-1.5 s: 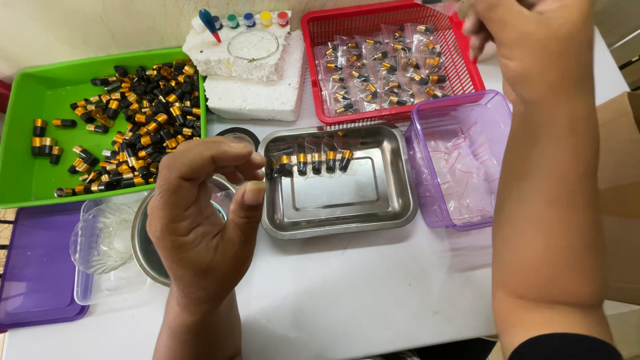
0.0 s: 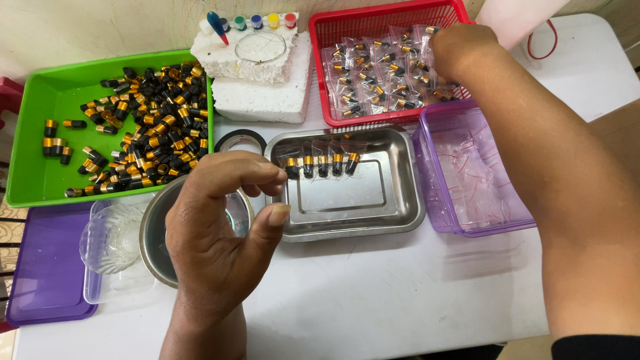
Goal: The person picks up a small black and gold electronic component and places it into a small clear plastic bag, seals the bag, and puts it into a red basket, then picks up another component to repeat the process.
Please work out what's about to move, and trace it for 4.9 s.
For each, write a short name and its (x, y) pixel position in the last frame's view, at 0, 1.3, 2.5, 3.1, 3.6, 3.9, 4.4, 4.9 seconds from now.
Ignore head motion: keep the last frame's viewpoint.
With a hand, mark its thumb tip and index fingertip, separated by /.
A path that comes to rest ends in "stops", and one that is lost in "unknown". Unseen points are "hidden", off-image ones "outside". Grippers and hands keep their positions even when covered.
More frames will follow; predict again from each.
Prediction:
black and gold component: hidden hidden hidden (211, 260) (203, 237) (201, 229) (197, 219) (290, 172)
left hand: (279, 206)/(266, 175) (306, 197)/(304, 197) (255, 173)/(253, 174) (123, 179)/(126, 184) (204, 242)/(204, 254) (209, 247)/(211, 247) (194, 232)/(197, 216) (295, 179)/(294, 180)
right hand: (451, 65)/(442, 57) (400, 164)/(412, 171) (434, 185)/(438, 183) (439, 183)/(441, 178) (450, 170)/(451, 171) (464, 164)/(463, 164) (478, 164)/(477, 157) (536, 149)/(534, 143)

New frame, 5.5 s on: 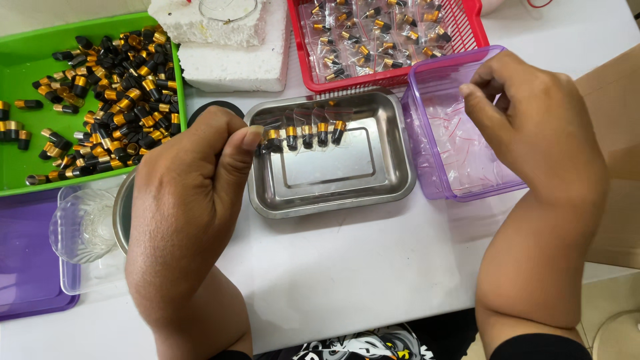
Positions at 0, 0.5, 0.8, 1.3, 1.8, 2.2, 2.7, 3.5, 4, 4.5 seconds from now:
black and gold component: (252, 135) (247, 135) (244, 135) (238, 135) (260, 126) (276, 120) (293, 112) (337, 126) (385, 86) (414, 83)
small clear zip bag: hidden hidden hidden (519, 48) (327, 97) (321, 117) (265, 89) (302, 105) (289, 106) (312, 108)
left hand: (251, 132)/(237, 164) (237, 139)/(237, 151) (238, 142)/(238, 153) (255, 132)/(255, 137) (349, 132)/(313, 68) (345, 124)/(320, 83) (218, 71)/(274, 63) (268, 95)/(307, 79) (315, 106)/(289, 64) (339, 119)/(309, 64)
right hand: (470, 93)/(479, 99) (466, 121)/(459, 107) (472, 123)/(466, 131) (525, 53)/(524, 53) (350, 99)/(355, 103) (346, 120)/(347, 121) (337, 133)/(338, 124) (326, 120)/(327, 116) (389, 97)/(380, 76) (423, 88)/(427, 78)

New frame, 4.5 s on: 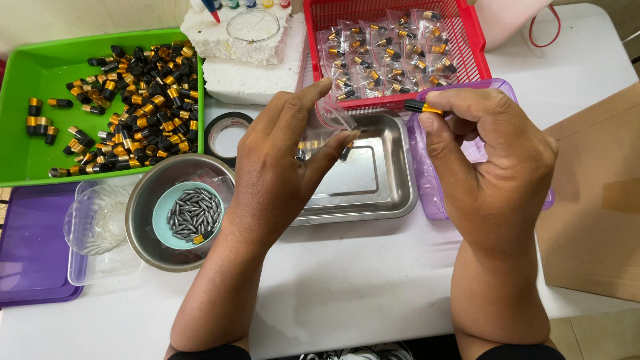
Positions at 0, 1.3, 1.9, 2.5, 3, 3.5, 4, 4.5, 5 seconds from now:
black and gold component: (422, 106) (357, 128) (347, 143) (341, 151) (349, 149) (340, 154) (338, 156) (344, 148) (351, 150)
small clear zip bag: (328, 122) (338, 141) (341, 143) (344, 143) (346, 142) (342, 149) (342, 151) (347, 143) (351, 143)
left hand: (352, 134)/(329, 84) (358, 156)/(343, 118) (359, 156)/(348, 119) (360, 154)/(349, 121) (357, 159)/(359, 129) (352, 161)/(345, 155) (349, 163)/(343, 161) (353, 167)/(351, 158) (344, 155)/(348, 155)
right hand: (430, 111)/(434, 102) (365, 133)/(367, 127) (357, 138)/(358, 131) (355, 148)/(349, 142) (362, 143)/(351, 142) (358, 150)/(347, 150) (359, 153)/(353, 154) (371, 136)/(364, 143) (370, 135)/(362, 141)

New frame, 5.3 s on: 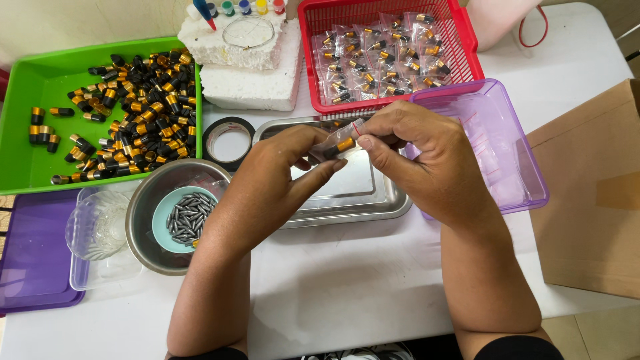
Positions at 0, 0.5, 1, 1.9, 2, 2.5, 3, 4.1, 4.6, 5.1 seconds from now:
black and gold component: (340, 148) (341, 142) (336, 151) hidden hidden hidden hidden (320, 172) hidden hidden
small clear zip bag: (338, 143) (345, 137) (339, 146) (342, 139) (344, 141) (351, 147) (338, 152) (329, 160) (342, 164) (344, 160)
left hand: (342, 164)/(343, 152) (334, 149)/(341, 153) (345, 159)/(351, 154) (340, 154)/(338, 148) (341, 153)/(338, 146) (347, 153)/(346, 145) (350, 156)/(350, 145) (354, 160)/(348, 158) (360, 167)/(353, 164) (357, 166)/(352, 164)
right hand: (362, 138)/(355, 137) (363, 146)/(366, 144) (357, 160)/(347, 143) (360, 155)/(360, 128) (355, 158)/(358, 139) (354, 156)/(354, 156) (360, 157)/(359, 158) (357, 168)/(353, 173) (369, 171)/(377, 182) (366, 168)/(371, 178)

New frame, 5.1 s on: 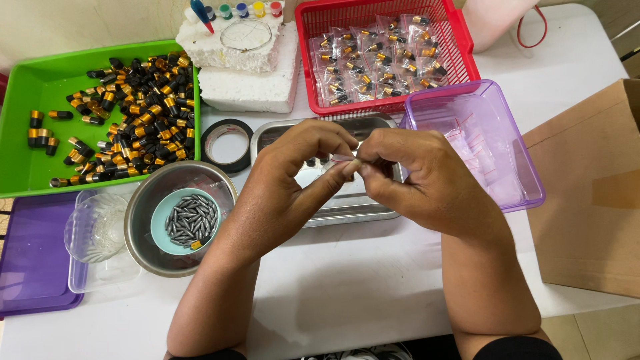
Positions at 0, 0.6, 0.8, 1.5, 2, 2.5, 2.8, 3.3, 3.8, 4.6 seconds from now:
black and gold component: hidden (318, 172) (317, 178) (344, 197) (348, 230) (350, 218) (345, 190) (350, 205) (352, 187) (400, 132)
small clear zip bag: (342, 160) (330, 160) (329, 163) (345, 187) (347, 225) (349, 209) (347, 182) (349, 197) (351, 179) (345, 149)
left hand: (355, 166)/(349, 164) (351, 158)/(348, 156) (353, 163)/(348, 163) (349, 177)/(342, 181) (347, 194)/(344, 202) (340, 177)/(336, 183) (346, 167)/(340, 171) (341, 176)/(336, 183) (353, 178)/(343, 171) (344, 152)/(337, 154)
right hand: (363, 168)/(369, 177) (358, 165)/(355, 170) (355, 171)/(356, 181) (363, 185)/(374, 198) (368, 209)/(374, 219) (368, 192)/(372, 204) (354, 173)/(361, 184) (359, 185)/(366, 194) (364, 170)/(358, 177) (354, 153)/(349, 152)

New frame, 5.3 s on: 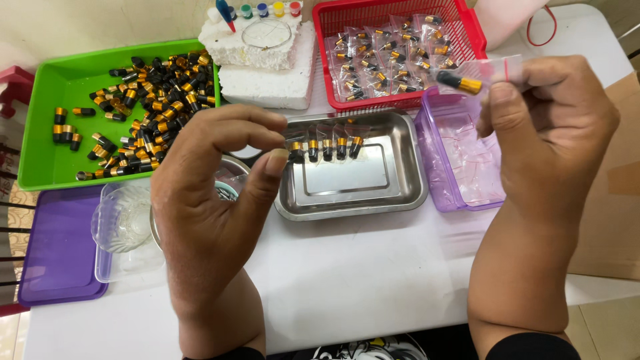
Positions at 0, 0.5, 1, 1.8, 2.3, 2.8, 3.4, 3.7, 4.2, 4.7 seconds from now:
black and gold component: (459, 82) (480, 13) (441, 25) hidden hidden hidden hidden hidden hidden hidden
small clear zip bag: (476, 77) (482, 13) (447, 16) hidden hidden hidden hidden hidden hidden hidden
left hand: (277, 148)/(276, 144) (257, 173)/(263, 176) (264, 177)/(268, 179) (278, 170)/(277, 172) (294, 167)/(294, 170) (345, 139)/(342, 144) (311, 188)/(308, 189) (258, 182)/(256, 185) (234, 223)/(227, 223) (234, 231)/(234, 221)
right hand: (497, 83)/(510, 87) (515, 14)/(527, 13) (450, 12)/(448, 13) (456, 77)/(460, 76) (457, 65)/(449, 55) (375, 118)/(383, 133) (346, 185)/(356, 192) stops

